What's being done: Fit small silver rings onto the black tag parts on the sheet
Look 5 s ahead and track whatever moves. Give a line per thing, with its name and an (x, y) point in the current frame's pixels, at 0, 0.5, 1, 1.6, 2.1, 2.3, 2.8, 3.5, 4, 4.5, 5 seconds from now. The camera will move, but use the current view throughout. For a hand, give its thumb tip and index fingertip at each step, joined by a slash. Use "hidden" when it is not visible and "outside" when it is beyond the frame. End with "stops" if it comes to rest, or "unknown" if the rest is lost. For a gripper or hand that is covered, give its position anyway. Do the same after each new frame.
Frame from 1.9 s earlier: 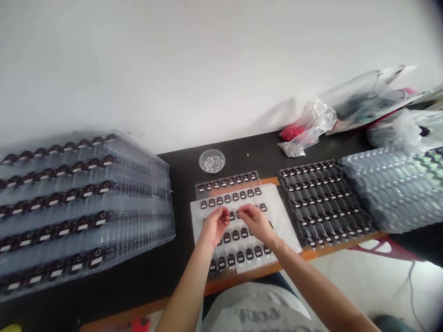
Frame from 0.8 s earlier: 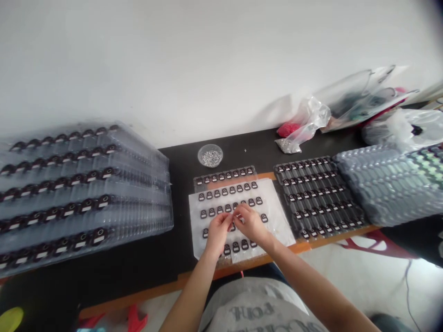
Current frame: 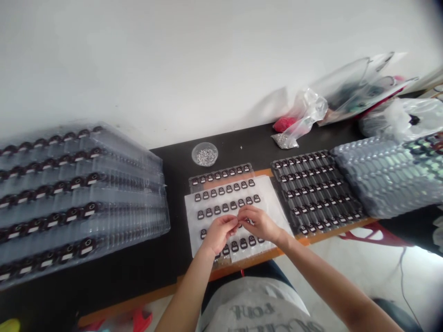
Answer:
left hand: (239, 220)/(240, 223) (238, 217)/(238, 221) (238, 218)/(239, 221) (241, 215)/(241, 218) (242, 208)/(243, 211) (245, 204)/(246, 208) (247, 200)/(247, 203) (239, 203)/(239, 207) stops
right hand: (241, 222)/(238, 222) (242, 222)/(240, 223) (241, 220)/(238, 222) (244, 217)/(241, 218) (246, 210)/(243, 211) (248, 206)/(246, 207) (254, 192)/(252, 192) (256, 182)/(254, 183) (255, 181)/(253, 183) (254, 181)/(252, 183) (257, 184)/(252, 183)

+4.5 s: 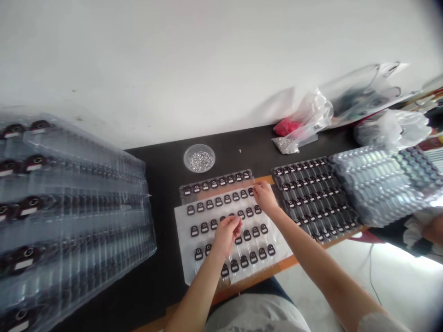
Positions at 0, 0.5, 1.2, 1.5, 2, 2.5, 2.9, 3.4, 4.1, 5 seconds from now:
black tag with white label: (251, 192) (251, 192) (251, 192) (251, 192) (251, 192) (251, 192) (250, 191) (251, 191) (242, 220) (238, 221)
left hand: (242, 218)/(241, 222) (242, 219)/(242, 222) (244, 219)/(243, 223) (244, 219)/(244, 223) (244, 220)/(243, 223) (244, 219)/(244, 222) (244, 219)/(244, 222) (246, 217)/(245, 221) (241, 222)/(245, 219) (243, 230)/(240, 222)
right hand: (255, 190)/(253, 191) (259, 193)/(253, 191) (257, 191)/(254, 192) (257, 191)/(254, 192) (257, 190)/(255, 191) (252, 192)/(254, 191) (253, 192)/(255, 190) (255, 192)/(255, 189) (249, 222)/(248, 218) (242, 225)/(240, 224)

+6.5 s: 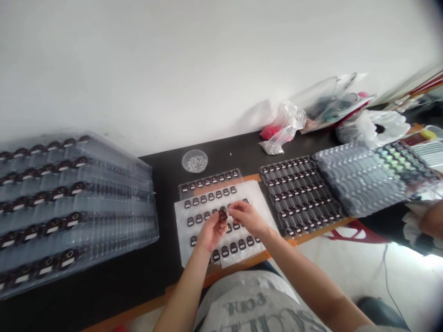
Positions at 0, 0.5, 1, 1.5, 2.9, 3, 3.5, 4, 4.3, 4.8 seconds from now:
left hand: (219, 213)/(223, 214) (220, 216)/(224, 217) (222, 217)/(224, 218) stops
right hand: (229, 210)/(231, 211) (233, 212)/(232, 210) (228, 217)/(222, 216) (230, 217)/(229, 217) (235, 208)/(235, 211) (236, 208)/(236, 211) (235, 214)/(234, 213) (231, 218)/(228, 217) stops

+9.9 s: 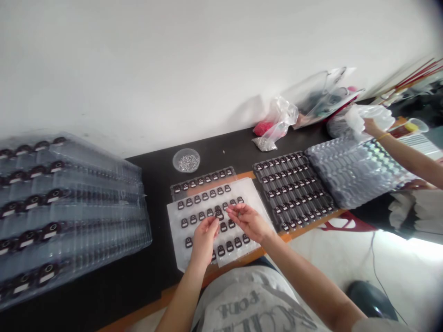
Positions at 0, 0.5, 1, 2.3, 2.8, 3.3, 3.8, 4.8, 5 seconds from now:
black tag with white label: (219, 214) (219, 214) (220, 214) (221, 215) (223, 216) (224, 216) (226, 216) (225, 220) (226, 220)
left hand: (219, 219)/(219, 222) (220, 218)/(219, 221) (221, 219)/(221, 221) (222, 220)/(222, 223) (224, 221)/(224, 224) (225, 221)/(225, 224) (227, 222)/(226, 225) (227, 225)/(227, 229) (227, 224)/(227, 228)
right hand: (238, 219)/(239, 209) (238, 216)/(239, 209) (240, 209)/(241, 206) (254, 202)/(253, 199) (254, 202)/(249, 200) (262, 195)/(264, 193) (249, 209)/(250, 209) (235, 221)/(234, 216) (235, 221)/(234, 216)

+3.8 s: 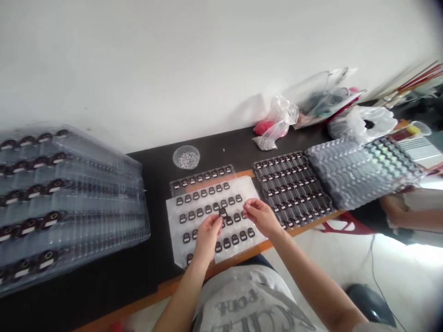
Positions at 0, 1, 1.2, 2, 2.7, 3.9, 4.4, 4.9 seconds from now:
black tag with white label: (223, 212) (223, 216) (223, 216) (225, 216) (225, 216) (220, 226) (216, 228) (248, 219)
left hand: (224, 217)/(223, 221) (224, 221)/(224, 224) (224, 220)/(224, 224) (225, 220)/(225, 223) (225, 220)/(226, 224) (220, 230)/(219, 234) (219, 234)/(217, 239) (251, 225)/(247, 227)
right hand: (246, 206)/(247, 206) (231, 217)/(231, 212) (232, 216)/(231, 212) (232, 216)/(228, 217) (234, 215)/(231, 215) (255, 198)/(251, 200) stops

